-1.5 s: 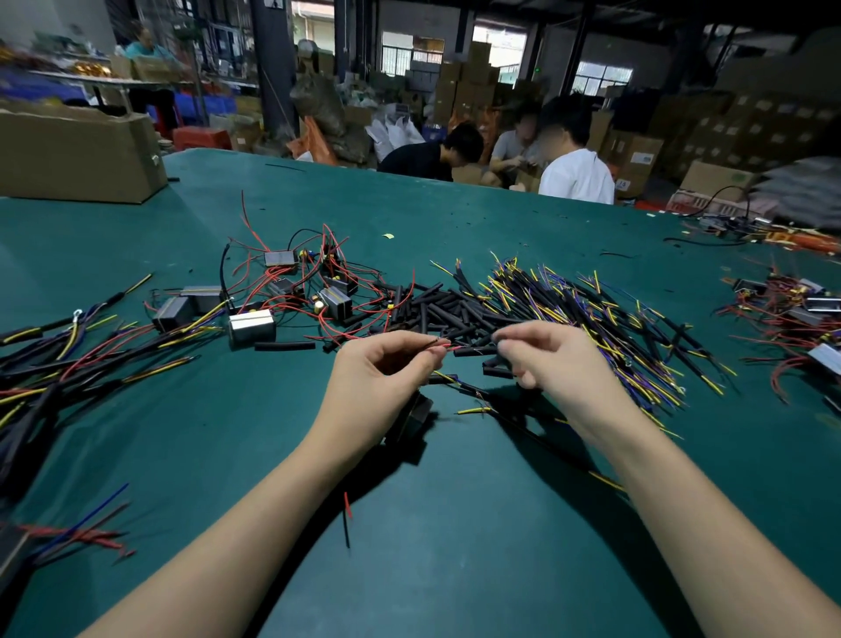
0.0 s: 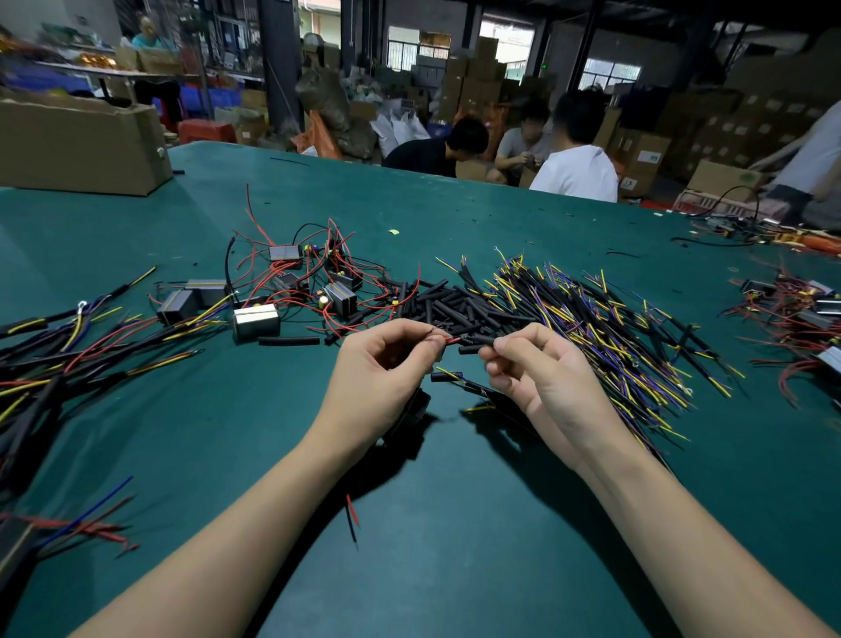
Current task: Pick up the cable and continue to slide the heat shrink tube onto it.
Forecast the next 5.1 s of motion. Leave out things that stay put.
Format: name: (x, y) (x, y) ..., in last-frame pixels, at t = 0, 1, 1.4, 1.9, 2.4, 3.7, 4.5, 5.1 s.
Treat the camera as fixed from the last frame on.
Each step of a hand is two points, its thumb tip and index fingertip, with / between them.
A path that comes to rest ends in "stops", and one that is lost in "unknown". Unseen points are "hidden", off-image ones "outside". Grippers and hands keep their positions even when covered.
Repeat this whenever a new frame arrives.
black module with red wires: (413, 409) (408, 413) (406, 415) (407, 414) (414, 413) (431, 410) stops
short black heat shrink tube: (470, 349) (467, 349) (462, 347) (468, 347) (457, 348) (446, 361) stops
black cable with yellow and purple wires: hidden hidden hidden hidden hidden hidden (561, 288) (575, 313)
left hand: (438, 338)/(449, 340) (449, 342)/(452, 352) (449, 347)/(455, 319) (433, 347)/(434, 355) (443, 356)/(444, 342) (430, 340)/(439, 361) stops
right hand: (491, 342)/(508, 348) (485, 342)/(476, 335) (472, 343)/(470, 340) (480, 341)/(479, 344) (450, 358)/(447, 351) (509, 299)/(486, 317) (560, 287)/(553, 287) (578, 292)/(563, 291)

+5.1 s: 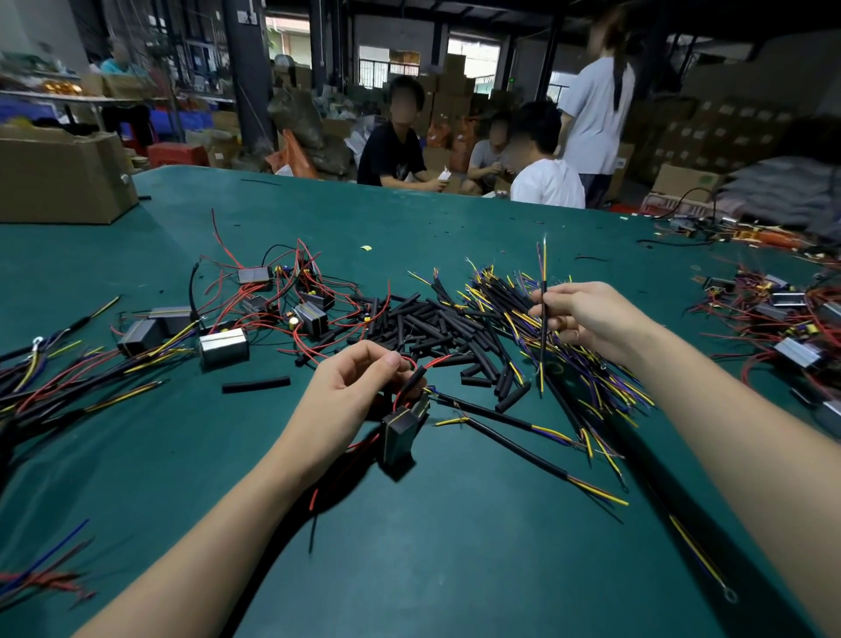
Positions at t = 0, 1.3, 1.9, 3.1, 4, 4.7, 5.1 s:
black module with red wires: (402, 430) (403, 435) (403, 435) (406, 437) (399, 432) (395, 445) (397, 449)
black cable with yellow and purple wires: (543, 320) (490, 346) (492, 349) (491, 375) (493, 364) (495, 383) (496, 384)
left hand: (398, 354)/(410, 372) (421, 370)/(426, 379) (415, 368)/(417, 374) (433, 368)/(435, 379) (399, 343)/(419, 362) (439, 376)/(433, 374) (434, 373)/(442, 368)
right hand: (544, 300)/(530, 299) (500, 339)/(495, 331) (502, 339)/(496, 333) (438, 364)/(438, 374) (470, 350)/(469, 356) (454, 378)/(449, 369) (447, 376)/(442, 363)

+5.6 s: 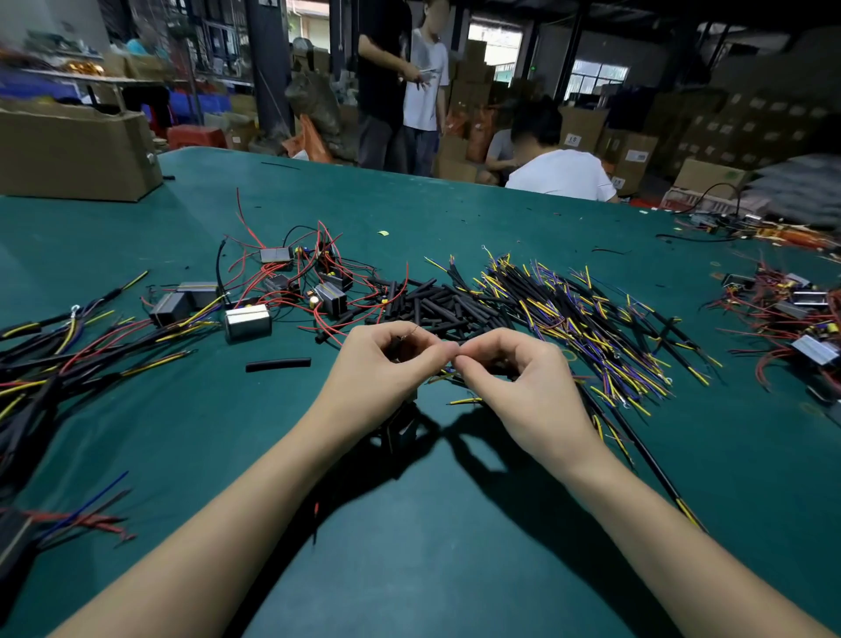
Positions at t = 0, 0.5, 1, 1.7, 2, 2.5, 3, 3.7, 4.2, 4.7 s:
black cable with yellow and purple wires: (506, 370) (503, 361) (513, 370) (503, 372) (512, 375) (552, 343) (512, 373) (482, 376) (507, 376) (509, 383)
left hand: (453, 342)/(448, 360) (448, 350)/(448, 355) (454, 364)/(456, 357) (450, 377)/(453, 374) (461, 375)/(456, 376) (458, 369)/(447, 390) (454, 363)/(453, 373) (451, 360)/(449, 376) (440, 351)/(453, 347) (456, 379)/(455, 382)
right hand: (453, 359)/(450, 359) (458, 357)/(457, 361) (462, 364)/(460, 369) (459, 371)/(457, 377) (463, 374)/(465, 387) (472, 355)/(469, 373) (459, 367)/(453, 369) (457, 371)/(455, 359) (457, 359)/(452, 367) (462, 360)/(458, 371)

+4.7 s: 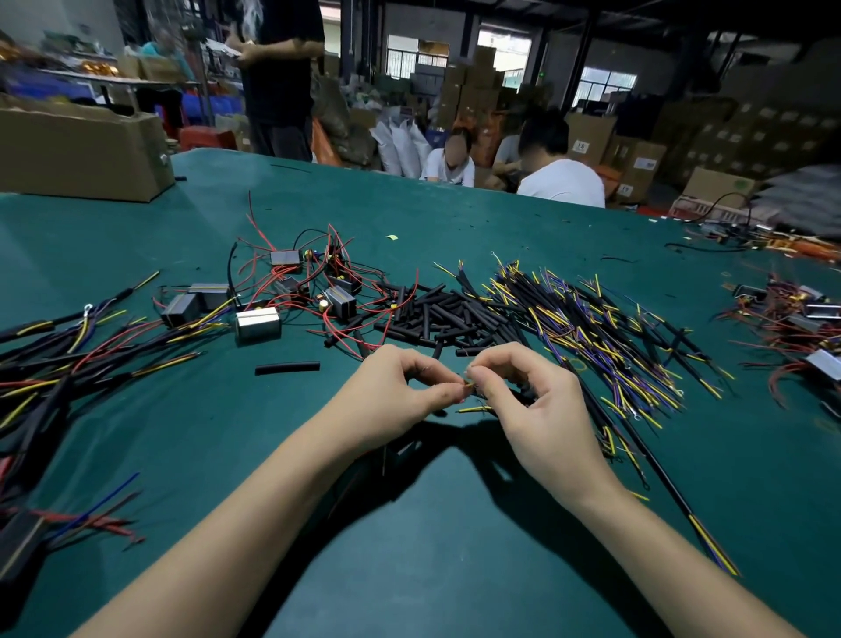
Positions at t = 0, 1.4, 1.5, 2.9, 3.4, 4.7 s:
left hand: (467, 387)/(466, 390) (397, 368)/(395, 375) (374, 370)/(384, 369) (453, 368)/(461, 382) (457, 375)/(455, 375) (464, 387)/(455, 391)
right hand: (474, 369)/(471, 379) (468, 384)/(466, 393) (470, 386)/(468, 393) (455, 381)/(457, 374) (454, 384)/(455, 390) (458, 393)/(461, 399)

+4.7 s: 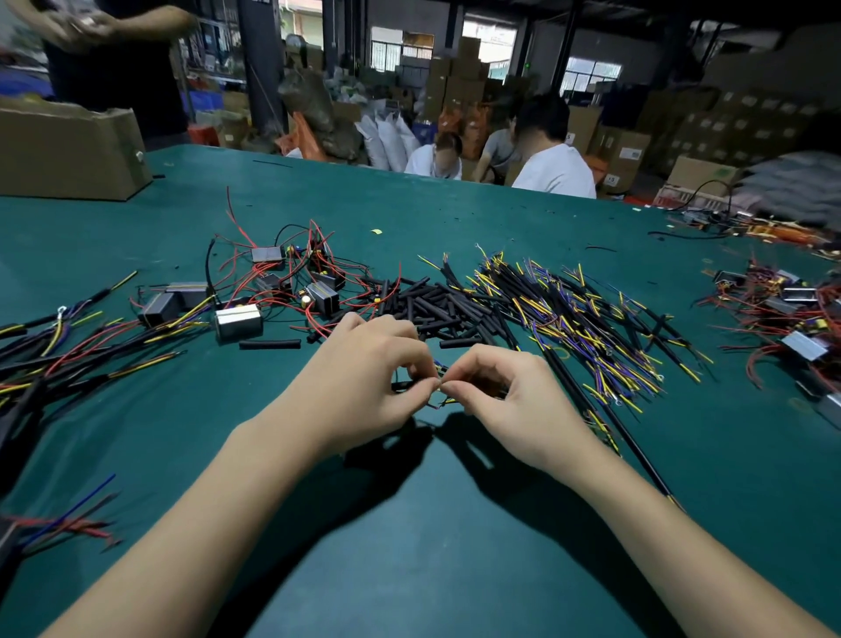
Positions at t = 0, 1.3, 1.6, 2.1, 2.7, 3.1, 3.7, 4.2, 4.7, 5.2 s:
black cable with yellow and purple wires: (493, 388) hidden hidden (492, 383) (499, 397) (504, 407) (469, 394) (488, 391) (487, 388) (488, 395)
left hand: (444, 377)/(435, 382) (441, 363)/(440, 374) (434, 362)/(428, 379) (440, 358)/(439, 375) (439, 358)/(439, 368) (446, 371)/(443, 381) (432, 371)/(414, 382) (441, 361)/(434, 384) (416, 390)/(412, 387) (422, 376)/(424, 380)
right hand: (440, 384)/(442, 389) (438, 382)/(438, 382) (452, 372)/(459, 382) (445, 372)/(439, 374) (444, 379)/(440, 376) (449, 388)/(453, 383) (453, 359)/(446, 367) (446, 373)/(443, 373) (464, 370)/(458, 373) (454, 364)/(453, 371)

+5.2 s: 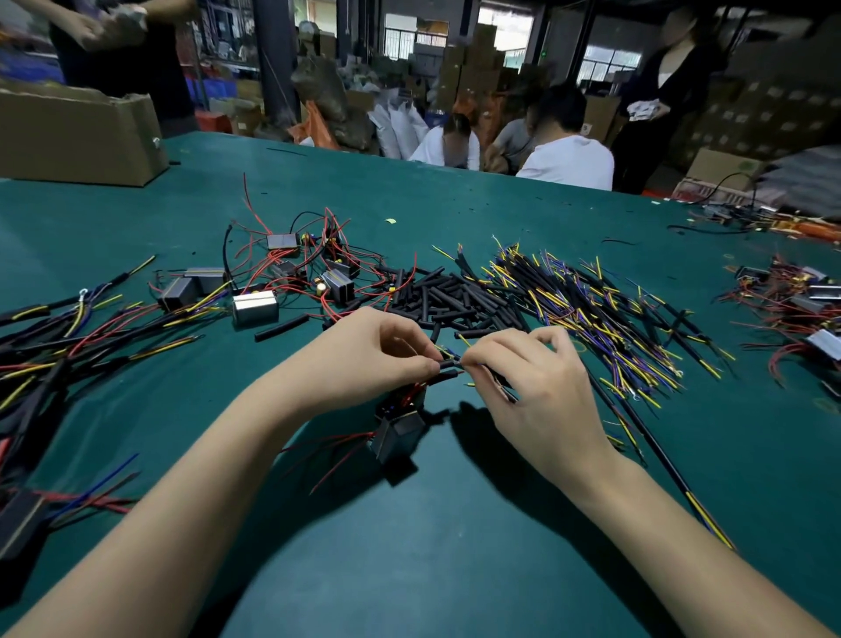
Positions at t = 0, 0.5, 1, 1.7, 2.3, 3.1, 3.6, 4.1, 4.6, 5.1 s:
black cable with yellow and purple wires: (506, 387) (506, 381) (487, 371) (492, 372) (515, 391) (518, 395) (528, 374) (523, 373) stops
left hand: (440, 366)/(441, 370) (447, 363)/(453, 368) (450, 364)/(451, 361) (444, 331)/(440, 343) (443, 371)/(459, 379) (445, 374)/(460, 376) (444, 379)/(458, 369) (443, 367)/(457, 363) (457, 370)/(469, 367) (455, 359)/(455, 367)
right hand: (472, 355)/(470, 361) (470, 363)/(469, 365) (479, 362)/(480, 339) (485, 361)/(479, 348) (486, 362)/(488, 354) (481, 362)/(474, 369) (477, 371)/(468, 373) (477, 370)/(472, 370) (479, 371)/(474, 371) (479, 372)/(480, 369)

